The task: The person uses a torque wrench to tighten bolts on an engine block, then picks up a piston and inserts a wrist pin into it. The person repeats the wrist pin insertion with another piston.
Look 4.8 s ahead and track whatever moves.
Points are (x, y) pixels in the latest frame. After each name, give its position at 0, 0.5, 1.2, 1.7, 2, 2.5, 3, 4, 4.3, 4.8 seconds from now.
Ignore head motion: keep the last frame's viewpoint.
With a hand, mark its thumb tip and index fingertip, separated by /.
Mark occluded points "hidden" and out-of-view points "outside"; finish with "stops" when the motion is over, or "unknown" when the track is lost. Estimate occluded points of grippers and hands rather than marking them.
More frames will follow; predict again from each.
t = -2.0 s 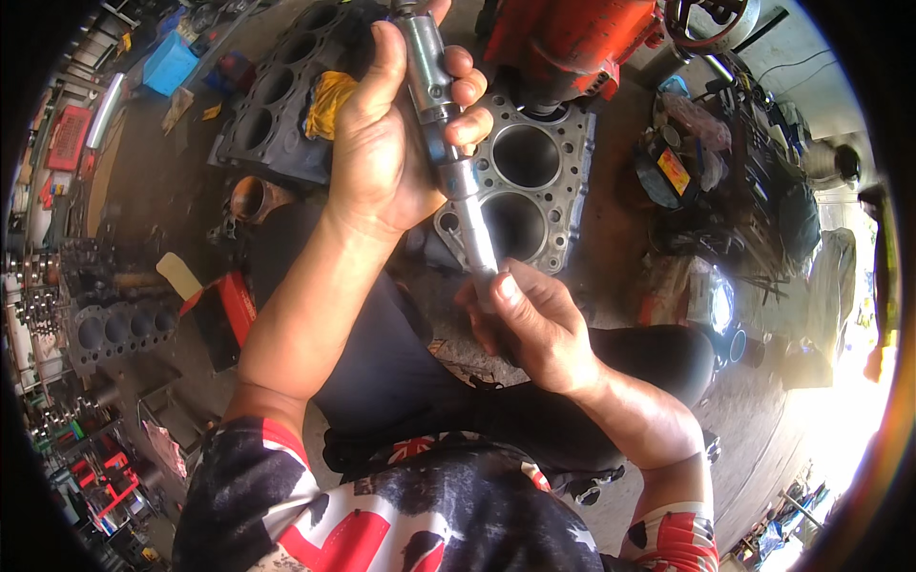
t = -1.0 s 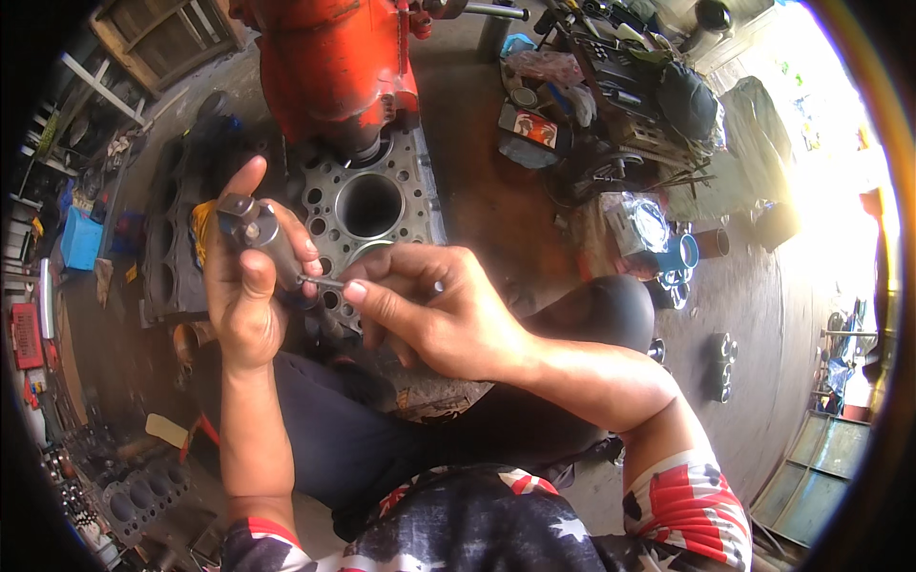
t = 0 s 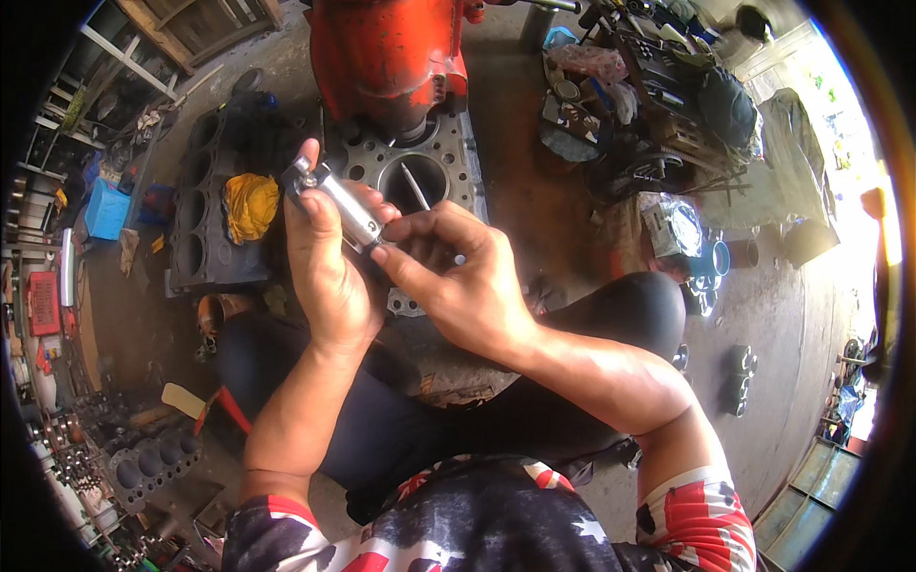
steel micrometer setting gauge: (366, 255) (372, 262) (376, 263) (369, 259) (346, 259) (332, 302) (342, 288) (295, 265) stops
thin metal hex key: (422, 197) (407, 206) (408, 210) (410, 216) (387, 246) (371, 306) (373, 285) hidden hidden (368, 264)
short steel cutter bit holder: (343, 209) (353, 220) (354, 222) (339, 212) (316, 207) (308, 301) (280, 240) (235, 182) stops
left hand: (293, 196)/(316, 147) (300, 216)/(312, 153) (304, 215)/(312, 154) (276, 204)/(307, 139) (248, 204)/(300, 125) (317, 387)/(241, 197) (200, 264)/(235, 135) (181, 180)/(248, 108) (180, 183)/(245, 108) (175, 186)/(243, 107)
right hand: (384, 259)/(399, 242) (378, 266)/(398, 250) (387, 267)/(400, 253) (389, 251)/(391, 245) (399, 262)/(382, 256) (398, 342)/(374, 291) (406, 300)/(368, 289) (377, 339)/(383, 361) (378, 338)/(376, 365) (380, 309)/(371, 284)

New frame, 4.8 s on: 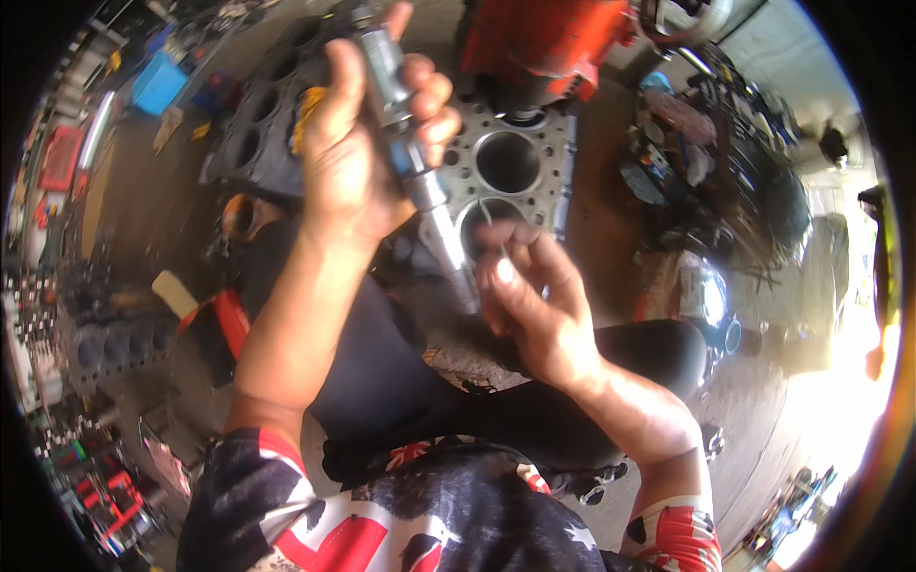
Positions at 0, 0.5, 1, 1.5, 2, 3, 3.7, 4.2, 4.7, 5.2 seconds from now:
steel micrometer setting gauge: (421, 183) (488, 202) (492, 210) (508, 231) (511, 236) (511, 235) (497, 220) (511, 255) (470, 216) (422, 182)
thin metal hex key: (487, 216) (511, 224) (540, 221) (529, 193) (529, 195) (529, 205) (516, 241) (501, 279) (569, 306) (485, 239)
short steel cutter bit holder: (384, 77) (491, 151) (475, 142) (499, 179) (504, 187) (504, 183) (497, 179) (501, 251) (394, 113) (378, 74)
left hand: (321, 45)/(424, 10) (497, 157)/(498, 70) (453, 120)/(465, 50) (494, 171)/(466, 92) (495, 180)/(470, 98) (489, 173)/(474, 94) (499, 228)/(493, 87) (477, 374)/(494, 145) (340, 79)/(407, 15) (304, 49)/(394, 6)
right hand: (489, 264)/(476, 237) (530, 235)/(508, 235) (537, 239)/(527, 225) (486, 232)/(505, 219) (495, 247)/(507, 235) (491, 237)/(505, 223) (509, 270)/(493, 246) (527, 296)/(492, 274) (510, 267)/(493, 227) (458, 290)/(464, 292)

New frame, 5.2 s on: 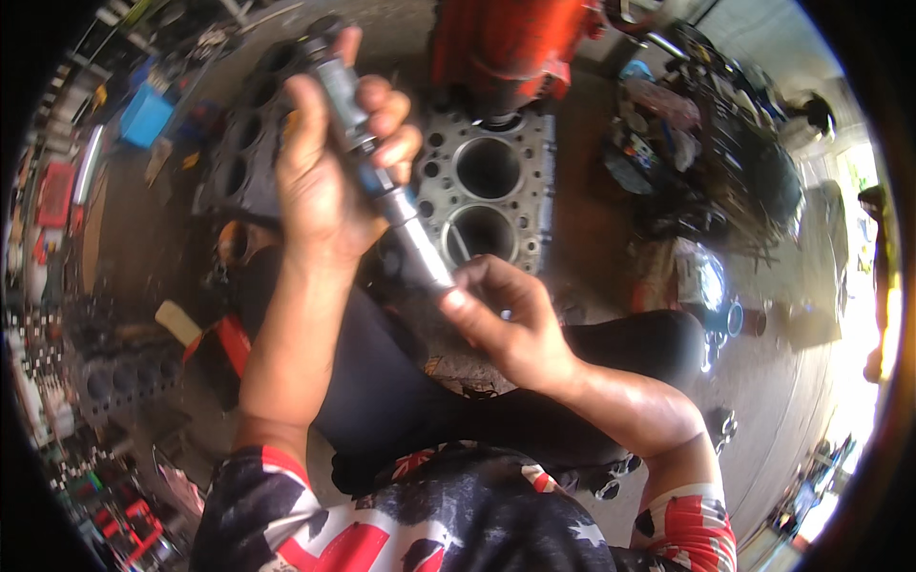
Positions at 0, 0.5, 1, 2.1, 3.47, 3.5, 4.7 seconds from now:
steel micrometer setting gauge: (394, 200) (395, 207) (396, 213) (410, 212) (720, 108) (721, 108) hidden
thin metal hex key: (464, 249) hidden hidden (451, 206) hidden hidden hidden
short steel cutter bit holder: (343, 100) (344, 104) (347, 105) (371, 132) (446, 166) (445, 166) (532, 227)
left hand: (269, 84)/(352, 31) (283, 82)/(373, 30) (285, 82)/(379, 31) (334, 136)/(395, 70) (456, 156)/(426, 183) (460, 158)/(429, 184) (527, 239)/(527, 215)
right hand: (441, 300)/(449, 301) (473, 280)/(430, 321) (475, 286)/(431, 333) (424, 281)/(441, 260) (737, 103)/(729, 110) (740, 101)/(731, 109) (662, 337)/(698, 317)

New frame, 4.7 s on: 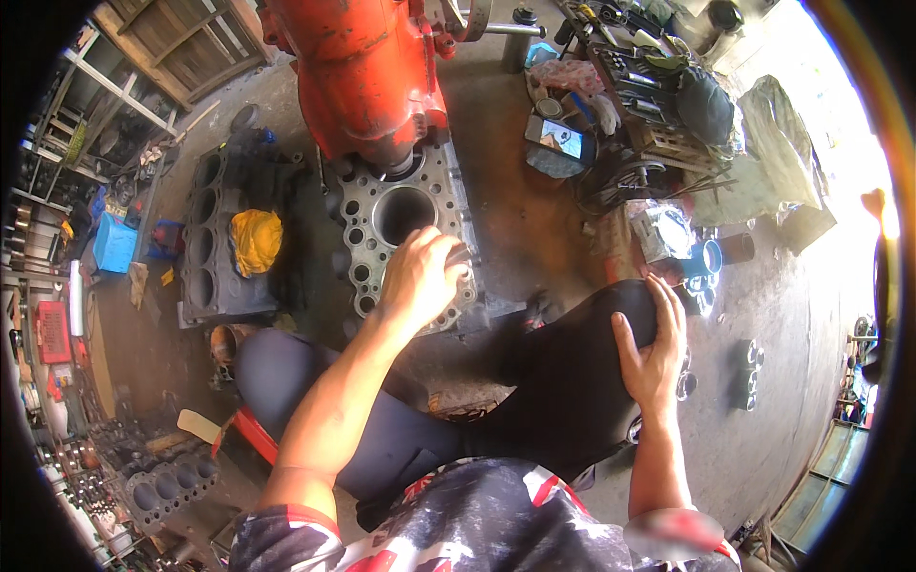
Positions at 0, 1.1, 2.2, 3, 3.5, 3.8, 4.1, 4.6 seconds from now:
grey metal piston: hidden hidden (641, 450) (629, 408) (650, 357) (670, 355) (695, 402) (569, 421)
left hand: (460, 267)/(453, 245) (449, 249)/(445, 232) (232, 307)/(226, 304) (235, 298)/(229, 287) (235, 308)/(229, 296) (240, 315)/(234, 302) (344, 342)/(308, 297) (570, 471)/(559, 356)
right hand: (618, 314)/(651, 280) (625, 314)/(654, 286) (630, 447)/(643, 458) (643, 415)/(639, 423) (668, 375)/(667, 368) (690, 375)/(700, 356) (699, 441)/(742, 372) (571, 486)/(629, 364)

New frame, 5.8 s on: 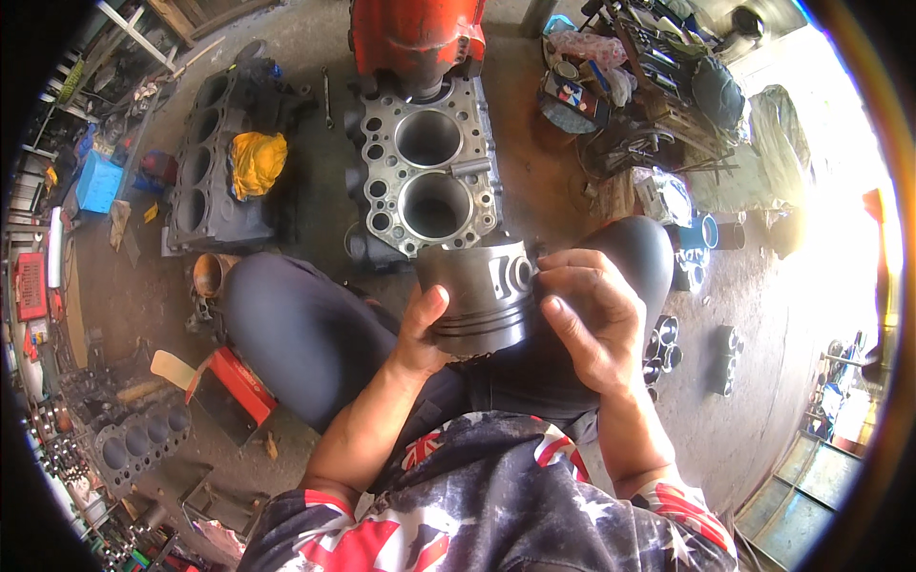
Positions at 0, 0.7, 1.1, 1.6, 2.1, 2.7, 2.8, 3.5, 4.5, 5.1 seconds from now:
grey metal piston: (478, 296) (451, 311) (354, 287) (355, 284) (354, 281) (353, 277) (349, 277) (56, 231) (135, 261) (140, 263)
left hand: (434, 288)/(482, 253) (346, 298)/(469, 250) (268, 308)/(373, 216) (268, 302)/(389, 227) (268, 302)/(391, 223) (268, 301)/(394, 224) (263, 303)/(391, 222) (28, 313)/(54, 136) (117, 282)/(151, 240) (139, 274)/(152, 238)
right hand: (541, 304)/(543, 284) (551, 297)/(552, 282) (513, 313)/(521, 287) (509, 324)/(517, 296) (502, 329)/(509, 302) (557, 304)/(576, 278) (593, 288)/(623, 257) (523, 270)/(539, 256) (312, 92)/(313, 80) (306, 93)/(311, 80)

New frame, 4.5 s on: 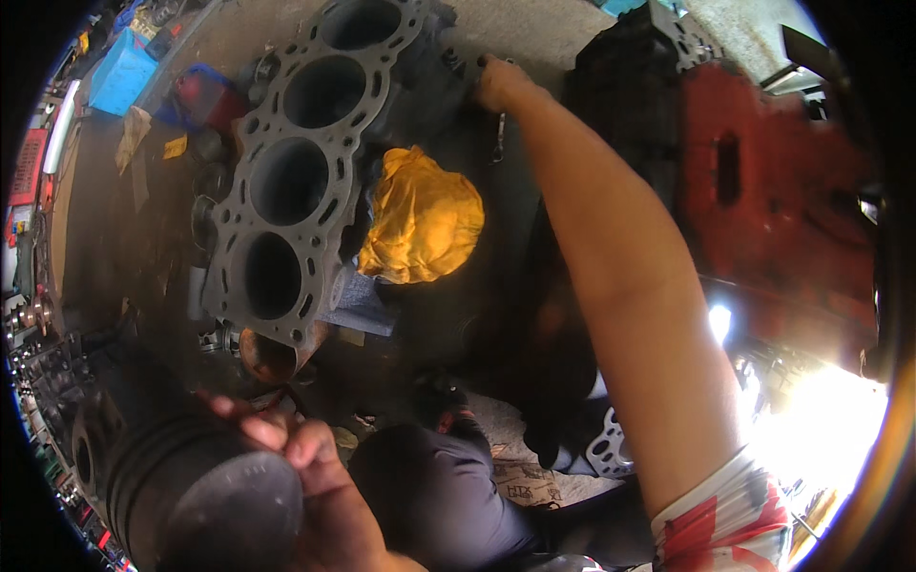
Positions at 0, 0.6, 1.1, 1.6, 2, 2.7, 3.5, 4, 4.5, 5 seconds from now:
grey metal piston: (186, 479) (172, 422) (301, 567) outside (691, 502) (691, 521) stops
flanged steel cylinder drift: hidden hidden (570, 25) (773, 507) (769, 482) (779, 521) (754, 525) (748, 530) (760, 534) (744, 532)
left hand: (178, 546)/(195, 398) (170, 431)/(188, 362) outside/(243, 487) outside (701, 508)/(703, 469) (693, 534)/(708, 482) (694, 530)/(718, 485) (691, 537)/(718, 490) unknown
right hand: (479, 86)/(481, 66) (473, 86)/(483, 67) (548, 56)/(562, 41) (761, 532)/(793, 471) (759, 499)/(793, 452) (771, 533)/(799, 501) (735, 528)/(776, 518) (727, 533)/(773, 521) (739, 539)/(779, 527) (722, 538)/(768, 525)

